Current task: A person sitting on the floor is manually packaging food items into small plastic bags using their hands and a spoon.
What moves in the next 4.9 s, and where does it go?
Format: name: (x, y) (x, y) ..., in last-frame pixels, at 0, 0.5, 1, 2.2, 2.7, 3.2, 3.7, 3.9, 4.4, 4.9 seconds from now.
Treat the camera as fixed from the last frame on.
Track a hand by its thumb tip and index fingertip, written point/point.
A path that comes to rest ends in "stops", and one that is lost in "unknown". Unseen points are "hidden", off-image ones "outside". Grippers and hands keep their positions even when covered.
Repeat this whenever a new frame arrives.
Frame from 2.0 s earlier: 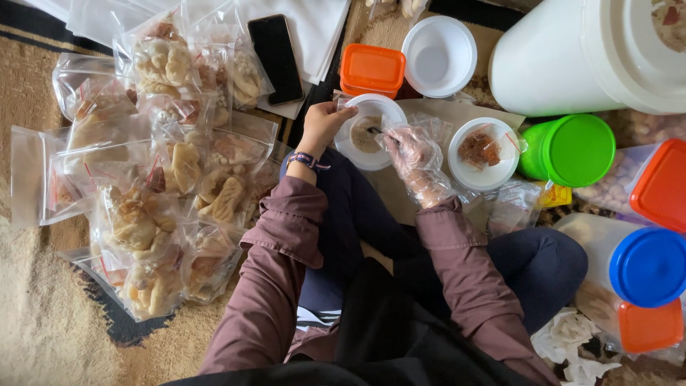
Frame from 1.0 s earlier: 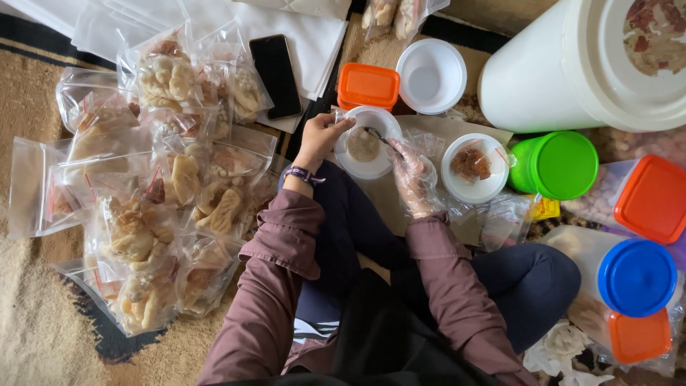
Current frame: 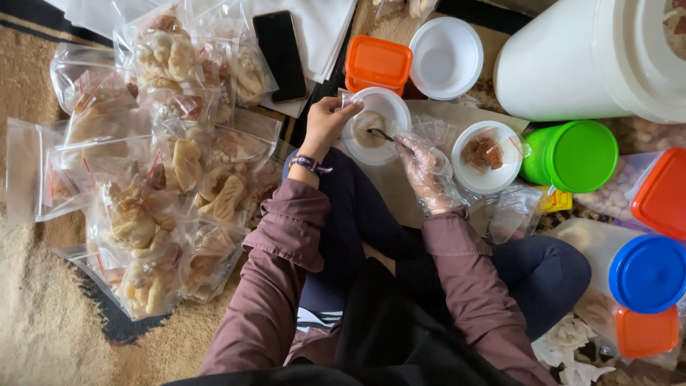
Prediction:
metal spoon: (388, 138) (390, 147) (398, 143) (411, 123) (398, 117) (381, 121) (376, 117) (383, 117) (408, 114) (412, 118)
small clear zip bag: (347, 101) (349, 100) (351, 103) (363, 120) (367, 117) (361, 118) (360, 117) (362, 115) (369, 114) (368, 117)
left hand: (360, 106)/(351, 106) (360, 106)/(351, 106) (363, 108)/(348, 96) (371, 136)/(371, 106) (377, 132)/(373, 104) (379, 127)/(370, 94) (375, 120)/(368, 88) (371, 120)/(361, 82) (368, 123)/(368, 101) (366, 117)/(365, 108)
right hand: (397, 140)/(398, 133) (398, 142)/(394, 148) (409, 138)/(402, 146) (425, 113)/(421, 122) (405, 107)/(402, 116) (376, 126)/(381, 118) (383, 127)/(388, 118) (392, 123)/(395, 113) (420, 114)/(418, 107) (422, 121)/(420, 111)

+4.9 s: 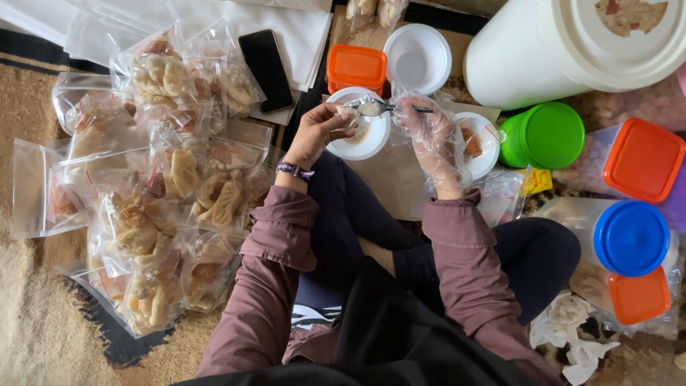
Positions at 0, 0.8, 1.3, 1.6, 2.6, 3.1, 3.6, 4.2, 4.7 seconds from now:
metal spoon: (390, 107) (388, 113) (373, 111) (373, 108) (378, 118) (389, 114) (384, 123) (386, 128) (412, 102)
small clear zip bag: (352, 116) (348, 117) (344, 121) (348, 123) (352, 129) (348, 126) (330, 109) (324, 103) (337, 115)
left hand: (349, 115)/(348, 108) (353, 120)/(349, 107) (358, 130)/(353, 102) (350, 112)/(355, 103) (353, 113)/(363, 113) (347, 110)/(356, 113) (321, 91)/(333, 95) (314, 86)/(324, 91) (337, 94)/(343, 102)
right hand: (399, 108)/(397, 101) (400, 108)/(399, 101) (387, 121)/(386, 112) (382, 118)/(382, 111) (388, 125)/(390, 121) (406, 113)/(405, 108) (389, 120)/(391, 119) (397, 121)/(394, 131) (426, 95)/(417, 109)

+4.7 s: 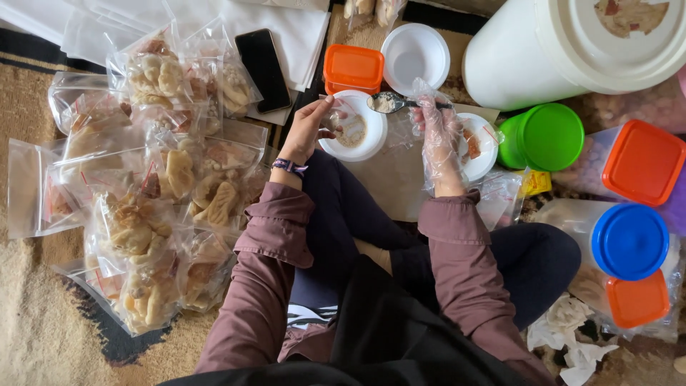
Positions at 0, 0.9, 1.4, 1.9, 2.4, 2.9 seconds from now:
metal spoon: (408, 103) (376, 107) (368, 106) (371, 135) (375, 141) (375, 141)
small clear zip bag: (332, 116) (339, 117) (340, 116) (327, 102) (407, 174) (417, 189)
left hand: (333, 94)/(339, 103) (344, 100)/(346, 107) (338, 105)/(347, 103) (323, 115)/(330, 94) (399, 184)/(406, 165) (414, 204)/(411, 192)
right hand: (422, 96)/(413, 110) (383, 101)/(380, 101) (372, 104)/(371, 98) (377, 129)/(400, 104) (413, 195)/(421, 186) (423, 207)/(428, 197)

